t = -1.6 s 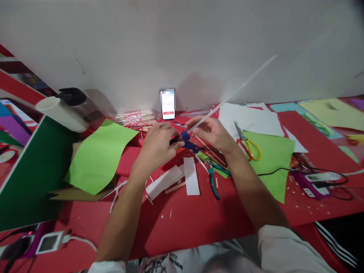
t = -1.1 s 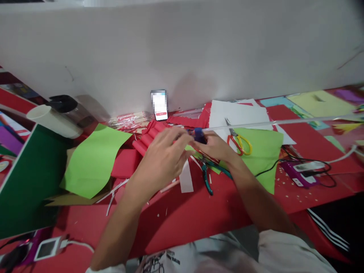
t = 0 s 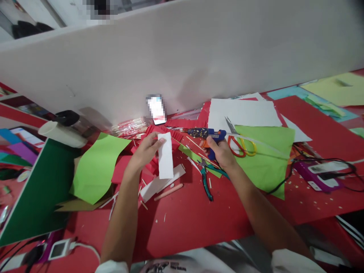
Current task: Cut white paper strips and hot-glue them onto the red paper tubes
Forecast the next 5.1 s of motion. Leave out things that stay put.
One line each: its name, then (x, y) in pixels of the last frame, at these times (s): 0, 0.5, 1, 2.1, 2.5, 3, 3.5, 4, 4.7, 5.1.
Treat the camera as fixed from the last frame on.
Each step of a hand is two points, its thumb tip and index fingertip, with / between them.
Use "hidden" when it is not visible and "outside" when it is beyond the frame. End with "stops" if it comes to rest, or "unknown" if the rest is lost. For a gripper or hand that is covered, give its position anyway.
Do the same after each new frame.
blue hot glue gun: (209, 135) (203, 140) (203, 139) (202, 140) (204, 140) (202, 140) (210, 135) (205, 138) stops
long translucent glue stick: (264, 146) (255, 145) (254, 145) (255, 143) (253, 144) (255, 145) (260, 144) (249, 139) (255, 142) (250, 138)
left hand: (169, 141)/(164, 144) (171, 145)/(168, 146) (173, 145)/(171, 145) (172, 144)/(170, 145) (174, 144)/(171, 145) (172, 143)/(169, 145) (173, 144)/(168, 145) (172, 143)/(168, 144) (171, 142)/(169, 143) (169, 140)/(166, 141)
right hand: (205, 136)/(201, 147) (199, 141)/(198, 153) (200, 141)/(200, 153) (198, 142)/(206, 155) (200, 140)/(201, 151) (197, 142)/(202, 152) (232, 130)/(217, 131) (225, 130)/(216, 132) (224, 130)/(206, 137) (197, 142)/(202, 146)

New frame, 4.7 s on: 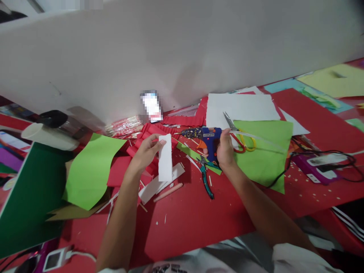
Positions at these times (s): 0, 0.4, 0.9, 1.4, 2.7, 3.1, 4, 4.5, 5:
long translucent glue stick: (256, 137) (251, 134) (259, 142) (262, 140) (259, 135) (258, 138) (258, 140) (247, 127) (265, 136)
right hand: (224, 126)/(205, 134) (196, 140)/(201, 144) (201, 139)/(201, 150) (199, 139)/(201, 151) (197, 141)/(207, 158) (199, 140)/(204, 155) (223, 131)/(200, 144) (222, 128)/(214, 126) (229, 127)/(215, 125)

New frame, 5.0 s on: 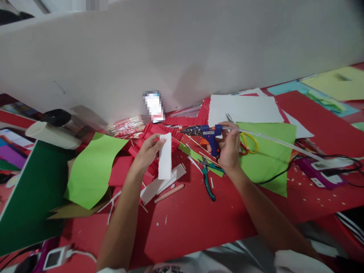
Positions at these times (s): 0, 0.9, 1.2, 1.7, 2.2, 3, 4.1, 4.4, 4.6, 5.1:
blue hot glue gun: (205, 132) (205, 139) (205, 136) (207, 134) (207, 135) (207, 136) (204, 138) (204, 138) (204, 139) (202, 141)
long translucent glue stick: (270, 138) (266, 135) (253, 132) (254, 138) (254, 138) (255, 139) (261, 140) (257, 138) (259, 140) (252, 134)
right hand: (232, 129)/(218, 126) (234, 129)/(216, 125) (233, 130)/(214, 122) (204, 139)/(208, 152) (205, 138)/(207, 153) (202, 139)/(206, 156) (201, 141)/(203, 154) (201, 141)/(204, 155) (200, 142)/(204, 154) (198, 144)/(206, 156)

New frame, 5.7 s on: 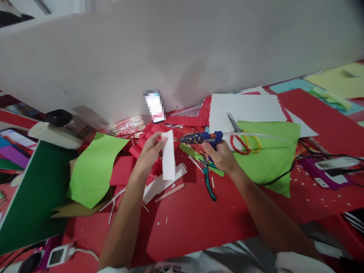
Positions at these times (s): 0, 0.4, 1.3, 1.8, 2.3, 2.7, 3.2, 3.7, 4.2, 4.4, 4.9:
blue hot glue gun: (204, 139) (203, 139) (210, 134) (208, 130) (208, 132) (206, 137) (216, 150) (188, 117) (164, 125) (164, 123) (161, 126)
long translucent glue stick: (253, 134) (251, 134) (254, 134) (253, 137) (258, 135) (247, 131) (238, 130) (221, 111) (209, 119) (216, 123) (233, 101)
white paper strip: (168, 155) (168, 155) (169, 156) (168, 167) (166, 163) (164, 162) (166, 162) (164, 169) (160, 170) (164, 171) (162, 171)
left hand: (169, 137)/(168, 139) (168, 137)/(167, 139) (169, 137)/(167, 138) (177, 140)/(175, 143) (172, 135)/(169, 140) (169, 133)/(165, 138) (170, 134)/(166, 139) (176, 139)/(174, 139) (173, 135)/(172, 143) (175, 136)/(174, 137) (173, 135)/(167, 149)
right hand: (200, 143)/(208, 157) (199, 143)/(205, 152) (231, 128)/(216, 127) (231, 125)/(207, 134) (227, 127)/(211, 130) (225, 129)/(210, 133) (234, 134)/(213, 142) (205, 107)/(195, 114) (176, 114)/(171, 116) (175, 116)/(170, 116) (183, 112)/(188, 116)

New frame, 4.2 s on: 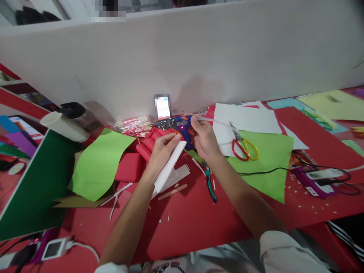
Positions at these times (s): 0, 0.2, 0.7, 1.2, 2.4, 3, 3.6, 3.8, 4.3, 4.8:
blue hot glue gun: (177, 124) (177, 123) (175, 125) (176, 127) (190, 115) (189, 133) (185, 133) stops
long translucent glue stick: (220, 123) (225, 127) (243, 109) (232, 115) (239, 122) (235, 121) (241, 128) (249, 132) (248, 129) (248, 126)
white paper strip: (170, 165) (173, 167) (172, 167) (174, 168) (172, 164) (151, 151) (152, 153) stops
left hand: (186, 134)/(182, 143) (187, 135)/(183, 137) (186, 134)/(177, 147) (188, 134)/(175, 151) (184, 133)/(182, 140) (145, 123)/(147, 139) (149, 123)/(147, 139) stops
right hand: (191, 115)/(184, 118) (190, 117)/(182, 117) (197, 115)/(199, 119) (195, 115)/(197, 122) (193, 119)/(190, 122) (187, 140)/(188, 141) (181, 136)/(182, 144) (179, 137)/(182, 143) (178, 137)/(185, 141) (179, 137)/(188, 141)

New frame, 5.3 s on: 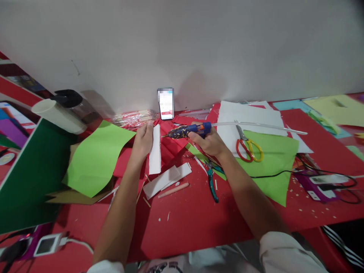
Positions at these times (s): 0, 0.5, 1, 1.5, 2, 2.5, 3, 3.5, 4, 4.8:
blue hot glue gun: (191, 131) (190, 132) (190, 134) (191, 133) (189, 141) (189, 132) (189, 133) (187, 137) (187, 141) (187, 138)
long translucent glue stick: (259, 124) (257, 125) (249, 122) (245, 119) (231, 117) (250, 125) (237, 121) (238, 120) (241, 119) (244, 123)
right hand: (185, 133)/(194, 138) (184, 133)/(193, 138) (185, 137)/(189, 138) (185, 135)/(196, 138) (185, 145)/(188, 145) (184, 134)/(188, 140) (184, 134)/(190, 143) (182, 139)/(188, 141) (183, 145)/(189, 144) (182, 144)/(191, 142)

